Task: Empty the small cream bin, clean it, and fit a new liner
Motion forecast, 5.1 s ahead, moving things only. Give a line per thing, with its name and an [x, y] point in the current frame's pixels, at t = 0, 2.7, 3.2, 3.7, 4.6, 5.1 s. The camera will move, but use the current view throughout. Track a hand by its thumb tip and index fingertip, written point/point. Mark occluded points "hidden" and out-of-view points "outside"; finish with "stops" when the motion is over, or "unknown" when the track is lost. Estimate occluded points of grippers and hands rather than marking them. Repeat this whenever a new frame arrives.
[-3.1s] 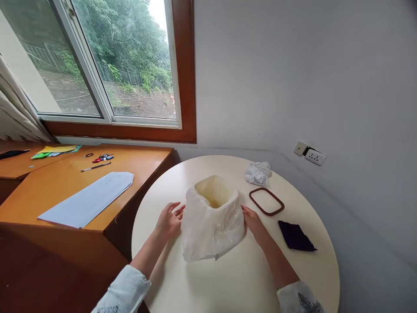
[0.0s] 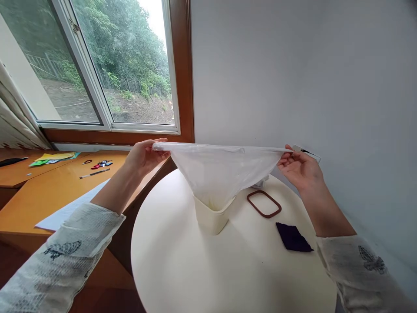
white plastic bin liner: [220, 170] hidden [170, 199] [176, 194] [173, 203] [173, 203]
small cream bin: [214, 214] [214, 214] [214, 214] [214, 214] [219, 195] [218, 193]
white plastic bag with crumpled paper: [260, 183] [260, 183] [260, 183] [260, 183] [260, 183] [256, 170]
right hand: [291, 154]/[289, 146] [222, 187]/[219, 180] [221, 217]/[220, 200] [222, 214]/[221, 198] [229, 215]/[229, 201] [249, 170]/[247, 166]

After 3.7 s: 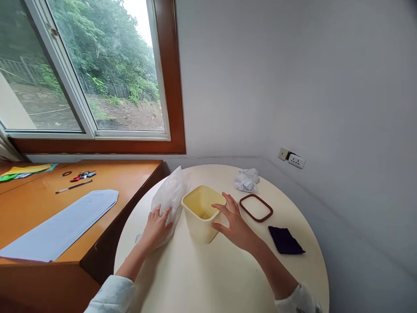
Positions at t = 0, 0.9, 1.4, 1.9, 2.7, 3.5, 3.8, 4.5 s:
white plastic bin liner: [166, 204] [163, 213] stops
small cream bin: [203, 214] [209, 205] [209, 203] stops
white plastic bag with crumpled paper: [247, 181] [247, 181] [247, 176] [243, 177] [245, 174] [229, 247] [228, 252] [224, 249]
right hand: [213, 224]/[212, 207] [221, 224]/[221, 208] [240, 175]/[238, 171] [233, 178]/[233, 174] [251, 169]/[258, 165] [229, 237]/[232, 236] [230, 243]/[230, 244] [230, 243]/[231, 247]

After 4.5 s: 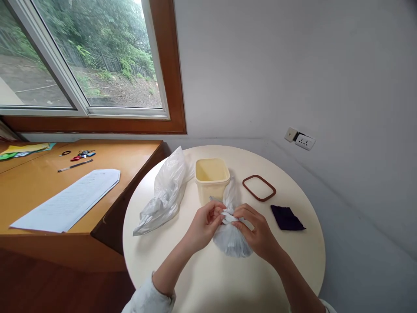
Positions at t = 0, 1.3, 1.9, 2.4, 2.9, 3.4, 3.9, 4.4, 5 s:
white plastic bag with crumpled paper: [231, 229] [228, 234] [227, 234] [225, 234] [226, 245] [226, 253] [220, 233] [216, 229] [213, 231]
left hand: [227, 213]/[227, 212] [219, 214]/[223, 213] [223, 214]/[220, 219] [216, 209]/[213, 214] [224, 216]/[216, 220] [224, 211]/[214, 227] [215, 202]/[208, 218] [206, 200]/[203, 218] [206, 199]/[200, 220]
right hand: [234, 221]/[234, 225] [226, 222]/[227, 208] [226, 215]/[226, 214] [229, 216]/[231, 218] [220, 227]/[237, 234] [219, 229]/[234, 238] [223, 229]/[233, 236] [229, 232]/[234, 233] [228, 224]/[232, 223]

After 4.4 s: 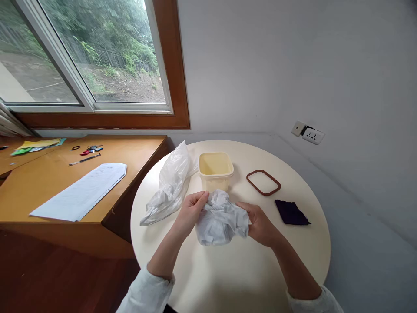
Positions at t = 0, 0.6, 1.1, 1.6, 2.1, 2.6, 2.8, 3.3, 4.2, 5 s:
white plastic bag with crumpled paper: [219, 220] [217, 222] [219, 230] [208, 219] [191, 213] [200, 165] [216, 147] [228, 139] [215, 157] [209, 152]
left hand: [210, 192]/[206, 209] [210, 192]/[203, 211] [213, 192]/[201, 210] [211, 202]/[200, 207] [201, 192]/[203, 194] [206, 122]/[199, 136] [214, 91]/[207, 101] [217, 95]/[213, 101] [220, 142]/[219, 144] [216, 153]/[205, 158]
right hand: [232, 224]/[237, 225] [231, 216]/[236, 215] unknown

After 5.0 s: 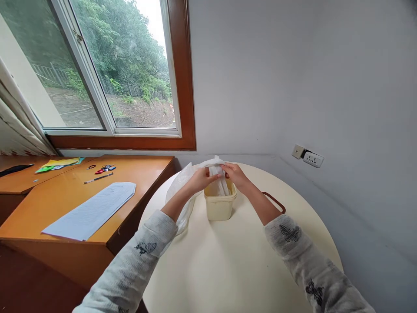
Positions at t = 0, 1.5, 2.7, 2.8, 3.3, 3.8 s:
white plastic bag with crumpled paper: [216, 176] [219, 180] [216, 186] [215, 187] [216, 187] [215, 180]
left hand: [221, 177]/[212, 180] [188, 186]/[180, 182] [209, 175]/[204, 176] [209, 172]/[204, 174] [209, 175]/[205, 178] [205, 161]/[204, 165]
right hand: [221, 165]/[219, 171] [261, 157]/[261, 156] [233, 175]/[232, 175] [232, 173]/[231, 175] [231, 175]/[230, 176] [235, 172]/[233, 174]

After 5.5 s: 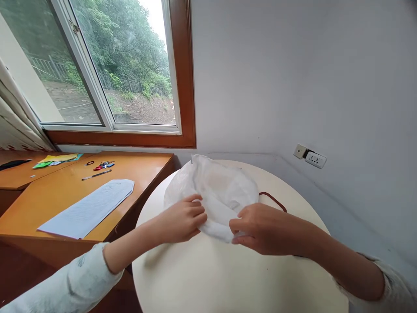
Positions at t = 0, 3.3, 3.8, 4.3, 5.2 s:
small cream bin: [217, 203] [217, 203] [222, 207] [227, 213] [228, 214]
white plastic bag with crumpled paper: [218, 196] hidden hidden [226, 217] [226, 220]

